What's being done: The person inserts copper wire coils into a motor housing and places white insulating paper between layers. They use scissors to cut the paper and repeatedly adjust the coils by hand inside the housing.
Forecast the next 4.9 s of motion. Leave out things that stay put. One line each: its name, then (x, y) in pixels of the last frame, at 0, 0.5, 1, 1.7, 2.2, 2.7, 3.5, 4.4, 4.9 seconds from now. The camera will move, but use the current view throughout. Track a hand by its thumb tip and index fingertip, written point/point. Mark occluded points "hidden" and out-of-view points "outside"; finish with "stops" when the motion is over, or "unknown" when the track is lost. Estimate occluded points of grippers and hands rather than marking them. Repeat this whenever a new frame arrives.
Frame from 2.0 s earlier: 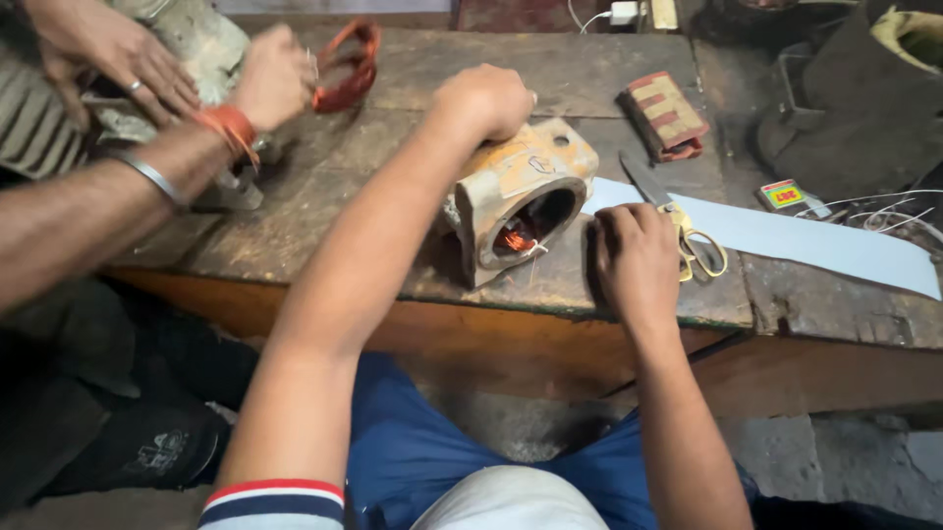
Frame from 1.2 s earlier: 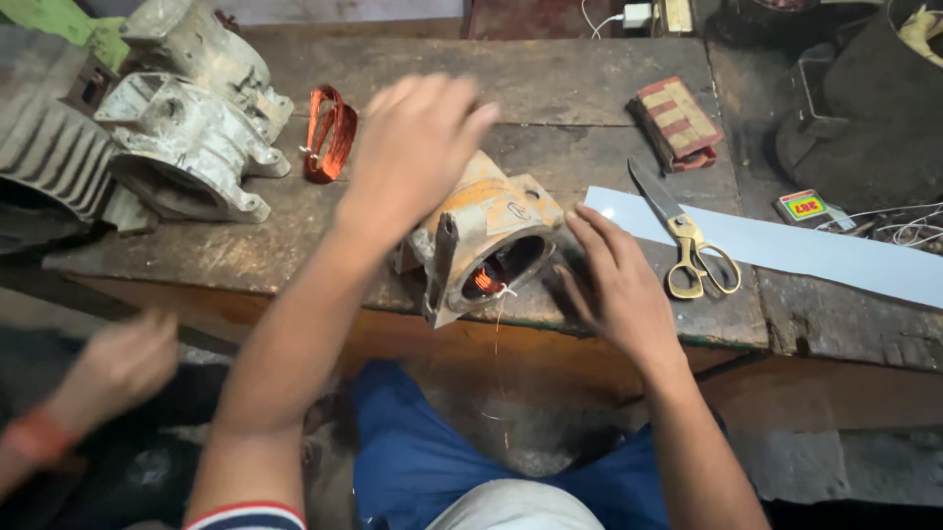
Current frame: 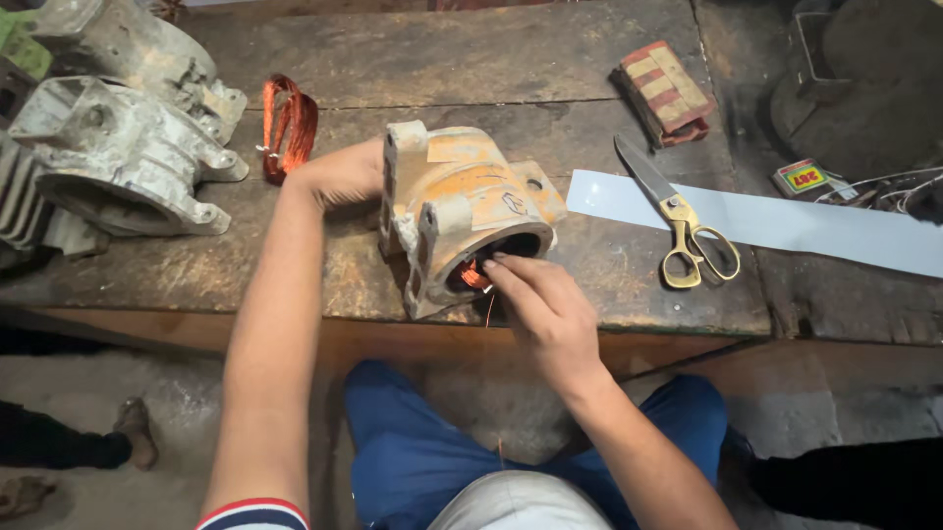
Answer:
left hand: (423, 190)/(443, 161) (446, 164)/(467, 149) (436, 181)/(450, 146) (438, 148)/(461, 148) (454, 162)/(477, 144) (457, 163)/(478, 144) (446, 192)/(462, 179) (448, 191)/(464, 172) (448, 183)/(465, 169)
right hand: (505, 287)/(491, 260) (512, 288)/(487, 261) (521, 282)/(489, 252) (500, 298)/(484, 269) (490, 268)/(508, 246) (517, 264)/(528, 240) (502, 266)/(516, 248) (516, 269)/(509, 264) (509, 270)/(505, 245)

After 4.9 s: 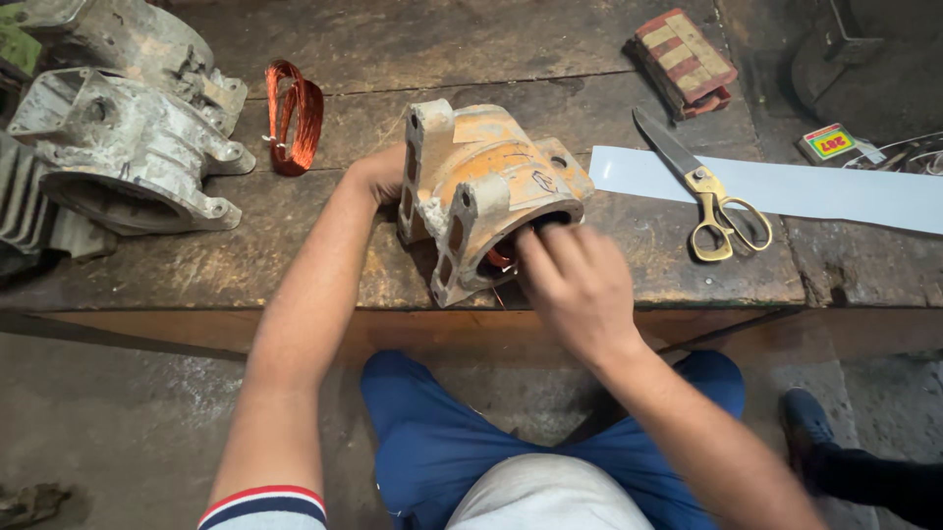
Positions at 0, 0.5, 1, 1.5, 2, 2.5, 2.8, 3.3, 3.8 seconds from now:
copper wire coil tied with white string: (501, 258) (510, 255) (507, 258) (508, 264) (521, 265) (523, 265) (521, 265) (518, 265) (517, 257)
left hand: (463, 172)/(478, 157) (467, 168)/(480, 156) (468, 166)/(483, 134) (467, 183)/(485, 146) (469, 178)/(482, 161) (467, 189)/(485, 160) (470, 183)/(486, 158) (477, 182)/(495, 148) (478, 167)/(494, 135)
right hand: (536, 259)/(532, 234) (513, 249)/(541, 239) (529, 261)/(536, 241) (518, 250)/(535, 246) (532, 258)/(541, 241) (532, 256)/(541, 240) (524, 250)/(544, 249) (534, 264)/(542, 243) (532, 268)/(543, 247)

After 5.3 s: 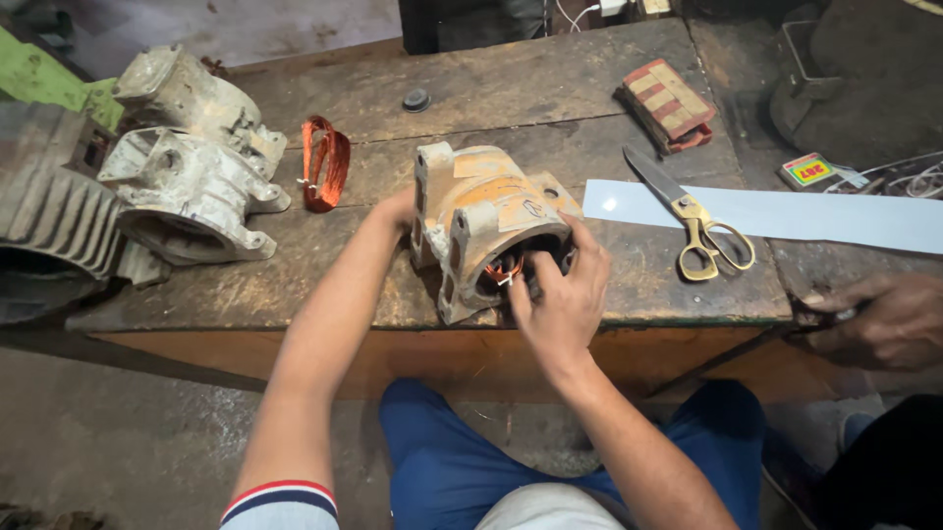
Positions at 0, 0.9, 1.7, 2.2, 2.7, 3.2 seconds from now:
left hand: (475, 210)/(493, 163) (476, 197)/(494, 164) (463, 219)/(481, 187) (472, 215)/(493, 179) (475, 219)/(496, 180) (473, 219)/(497, 165)

